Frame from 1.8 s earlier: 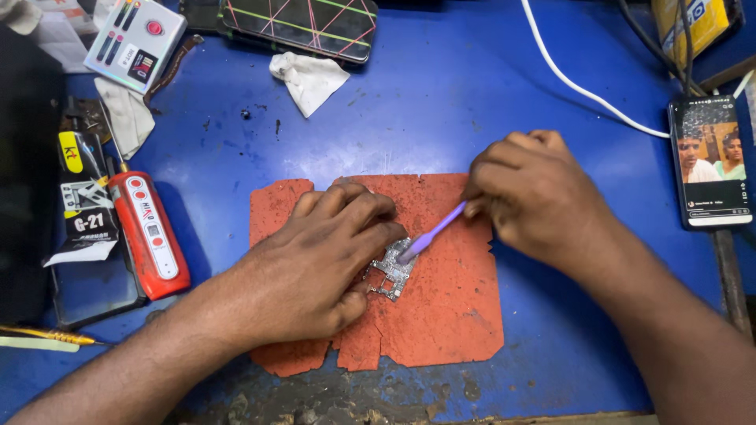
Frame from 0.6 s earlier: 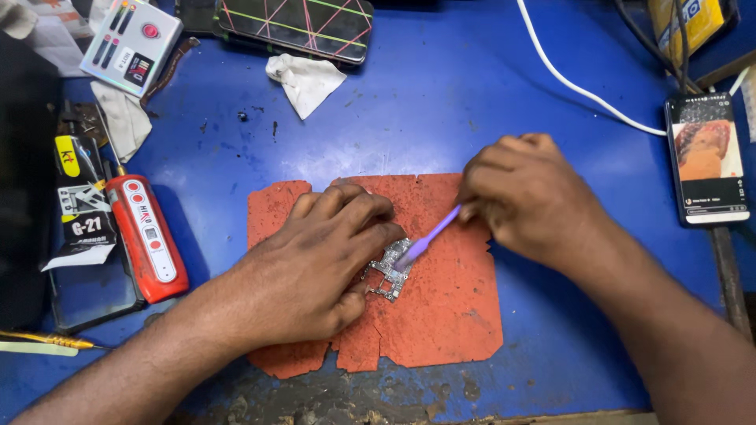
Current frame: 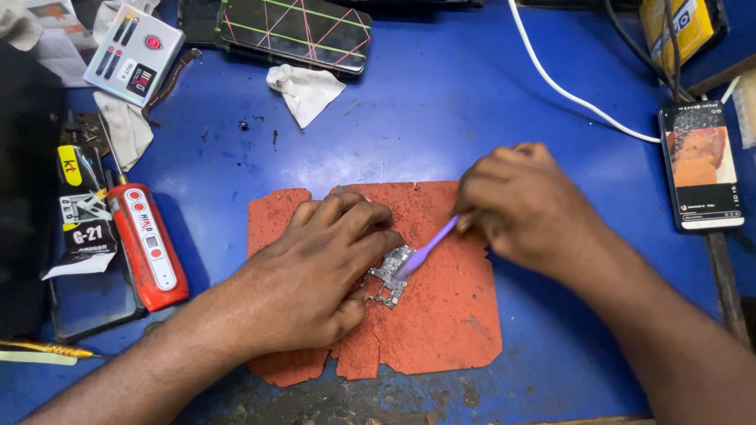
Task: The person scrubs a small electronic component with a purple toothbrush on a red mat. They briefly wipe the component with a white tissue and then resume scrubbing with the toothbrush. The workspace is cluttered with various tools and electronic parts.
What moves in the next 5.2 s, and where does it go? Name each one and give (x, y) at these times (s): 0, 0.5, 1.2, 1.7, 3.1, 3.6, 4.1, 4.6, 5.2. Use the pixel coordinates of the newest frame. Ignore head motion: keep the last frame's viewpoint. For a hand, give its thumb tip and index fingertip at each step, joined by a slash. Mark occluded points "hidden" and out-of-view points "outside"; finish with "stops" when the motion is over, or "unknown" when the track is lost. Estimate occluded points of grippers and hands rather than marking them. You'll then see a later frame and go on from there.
purple toothbrush: (451, 224) (433, 243) (431, 245) (444, 225) (431, 245) (440, 226) (453, 210) (434, 229) (437, 229)
right hand: (468, 224)/(469, 223) (456, 227)/(455, 225) (453, 231)/(452, 234) (466, 221)/(464, 225) (466, 224)/(460, 228) (457, 219)/(457, 220) (456, 213)/(456, 214) (459, 220)/(454, 220) (454, 220)/(455, 220)

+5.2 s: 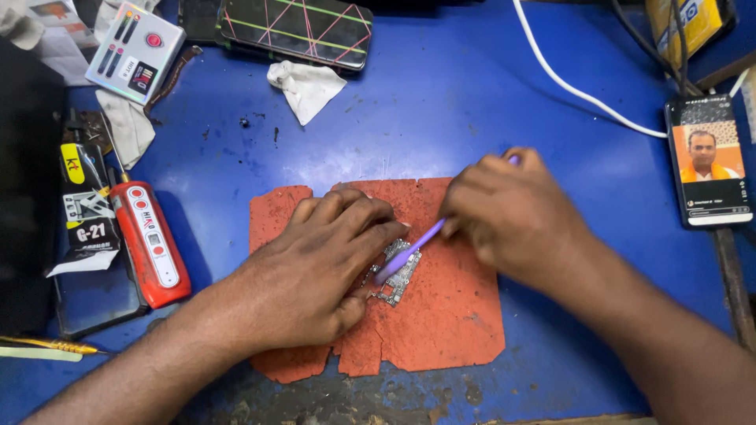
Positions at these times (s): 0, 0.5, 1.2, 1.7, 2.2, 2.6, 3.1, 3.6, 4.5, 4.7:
purple toothbrush: (438, 227) (439, 226) (436, 233) (451, 214) (453, 216) (460, 209) (449, 229) (448, 228) (466, 214) (448, 233)
right hand: (455, 217)/(457, 217) (461, 214)/(458, 212) (467, 218)/(458, 219) (468, 209)/(466, 212) (466, 214)/(464, 212) (472, 216)/(466, 215) (473, 221)/(464, 218) (476, 225)/(466, 223) (464, 220)/(460, 218) (472, 222)/(461, 225)

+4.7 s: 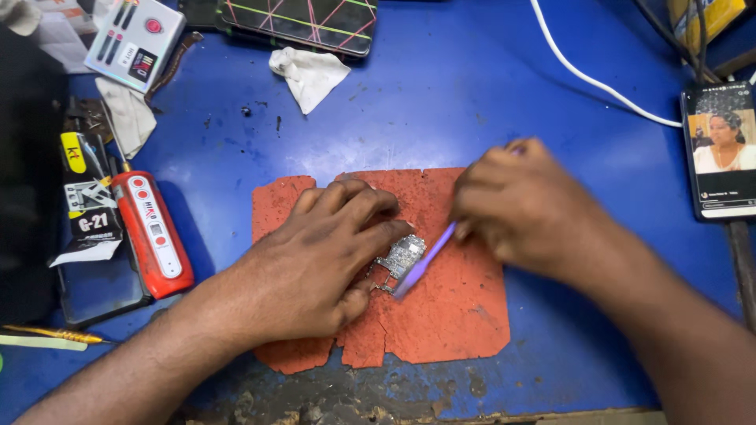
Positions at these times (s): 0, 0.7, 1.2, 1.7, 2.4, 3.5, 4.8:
purple toothbrush: (452, 227) (458, 212) (438, 227) (453, 207) (444, 224) (463, 199) (338, 226)
left hand: (362, 290)/(405, 225) (362, 291)/(407, 228) (359, 293)/(405, 227) (354, 290)/(401, 228) (353, 292)/(401, 229) (353, 296)/(401, 226) (348, 234)/(348, 231)
right hand: (476, 216)/(465, 219) (468, 214)/(469, 211) (468, 208)/(465, 213) (472, 199)/(468, 203) (477, 210)/(467, 213) (484, 199)/(473, 203) (458, 192)/(440, 178)

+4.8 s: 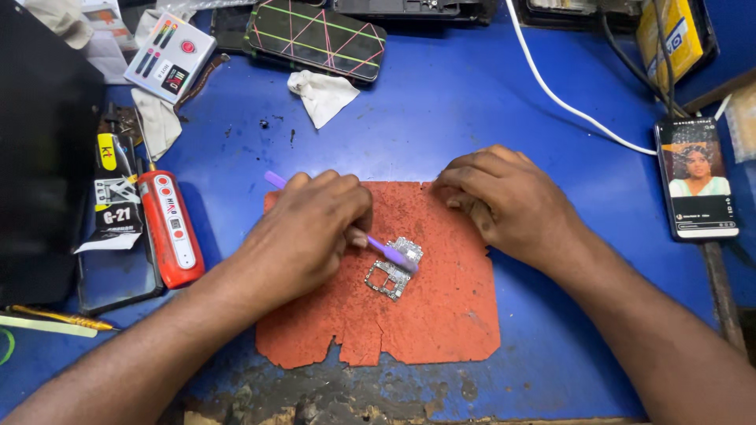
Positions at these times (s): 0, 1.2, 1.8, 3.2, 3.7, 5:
purple toothbrush: (345, 226) (347, 228) (339, 208) (350, 227) (358, 241) (341, 226)
left hand: (353, 234)/(354, 230) (351, 225)/(353, 231) (348, 224)/(356, 224) (348, 237)/(360, 231) (353, 239)/(368, 239) (348, 241)/(353, 239)
right hand: (456, 199)/(440, 186) (447, 214)/(432, 205) (438, 219)/(427, 206) (429, 227)/(430, 212) stops

